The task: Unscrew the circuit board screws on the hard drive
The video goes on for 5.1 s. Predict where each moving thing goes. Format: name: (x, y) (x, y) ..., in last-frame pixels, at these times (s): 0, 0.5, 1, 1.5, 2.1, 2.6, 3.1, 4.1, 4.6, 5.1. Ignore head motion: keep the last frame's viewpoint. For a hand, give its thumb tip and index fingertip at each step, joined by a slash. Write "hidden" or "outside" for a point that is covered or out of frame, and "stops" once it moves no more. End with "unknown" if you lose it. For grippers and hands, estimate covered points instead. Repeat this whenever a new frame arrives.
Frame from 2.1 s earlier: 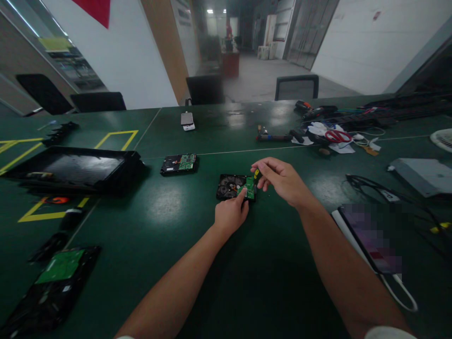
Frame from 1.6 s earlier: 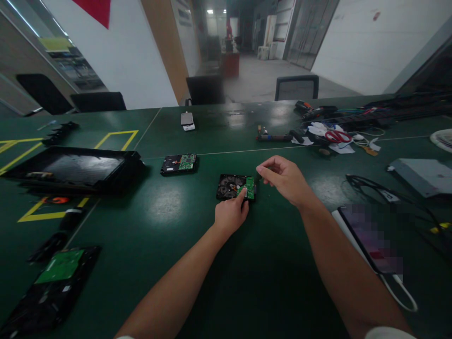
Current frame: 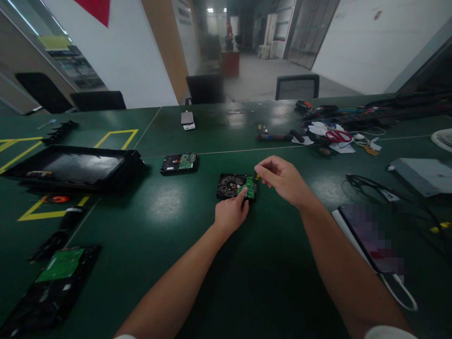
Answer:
right hand: (256, 168)/(257, 169) (259, 164)/(253, 170) (259, 166)/(260, 167) (261, 162)/(254, 168) (259, 166)/(262, 168) (263, 160)/(255, 160) (260, 165)/(264, 166) (259, 165)/(260, 169) (262, 160)/(252, 162) (259, 165)/(258, 167)

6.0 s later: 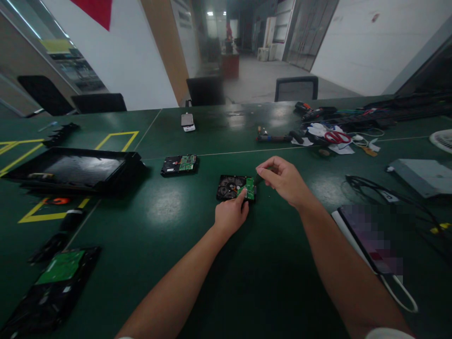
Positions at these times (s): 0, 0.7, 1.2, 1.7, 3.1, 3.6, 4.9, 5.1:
yellow and black screwdriver: (259, 178) (257, 175) (257, 176) (256, 176) (258, 174) (259, 176) (256, 171) (265, 167)
right hand: (257, 169)/(260, 170) (259, 166)/(253, 163) (256, 169)/(256, 173) (256, 168)/(259, 169) (260, 162)/(252, 164) (259, 166)/(260, 168) (257, 170)/(254, 159) (258, 169)/(258, 162)

